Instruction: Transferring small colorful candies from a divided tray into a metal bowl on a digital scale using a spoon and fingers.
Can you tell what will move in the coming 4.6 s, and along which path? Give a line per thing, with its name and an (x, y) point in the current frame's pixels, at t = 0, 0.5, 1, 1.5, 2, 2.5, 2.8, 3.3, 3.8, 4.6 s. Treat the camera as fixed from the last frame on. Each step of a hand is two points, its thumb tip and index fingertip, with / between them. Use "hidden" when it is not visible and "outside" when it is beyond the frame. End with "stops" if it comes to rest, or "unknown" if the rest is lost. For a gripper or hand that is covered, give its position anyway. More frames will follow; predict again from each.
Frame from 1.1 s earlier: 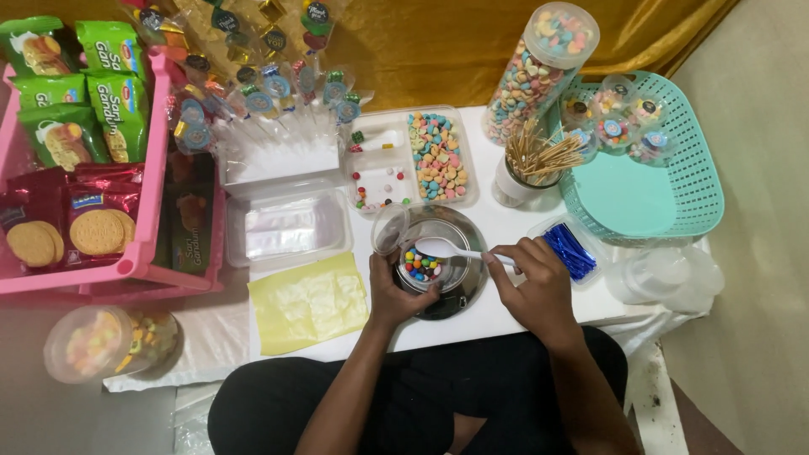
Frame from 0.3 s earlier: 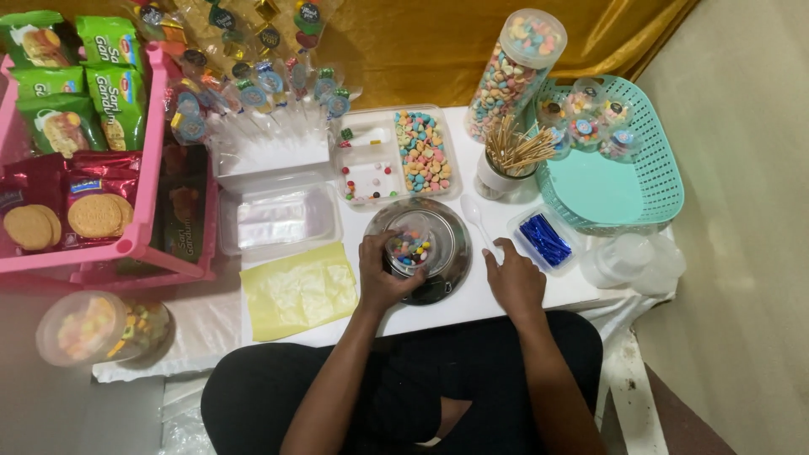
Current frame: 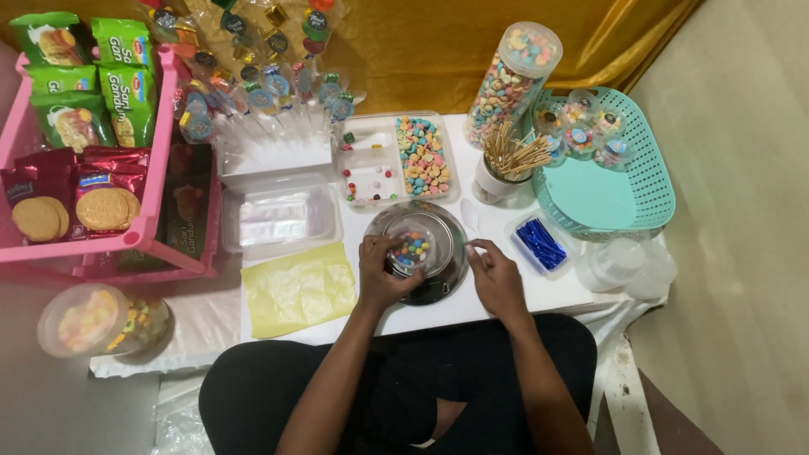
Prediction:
small clear lidded cup of candies: (410, 250) (415, 254) (417, 258) (425, 283) (427, 288) (423, 288) (427, 286) (431, 262) (423, 252) (423, 252)
yellow sticker sheet: (300, 289) (300, 289) (300, 289) (300, 289) (300, 289) (300, 289) (300, 289) (300, 289) (300, 289) (313, 304)
left hand: (423, 269)/(402, 242) (420, 263)/(404, 243) (426, 275)/(405, 245) (424, 255)/(418, 271) (442, 259)/(424, 276) (435, 257)/(421, 277) (432, 252)/(426, 268) (425, 285)/(397, 252) (280, 291)/(242, 292) (275, 299)/(241, 318)
right hand: (470, 249)/(468, 248) (433, 241)/(426, 236) (427, 237)/(426, 235) (438, 271)/(422, 263) (448, 268)/(432, 297) (438, 273)/(420, 293) (440, 272)/(430, 269) (445, 255)/(441, 260) (416, 292)/(420, 287) (354, 338)/(344, 338)

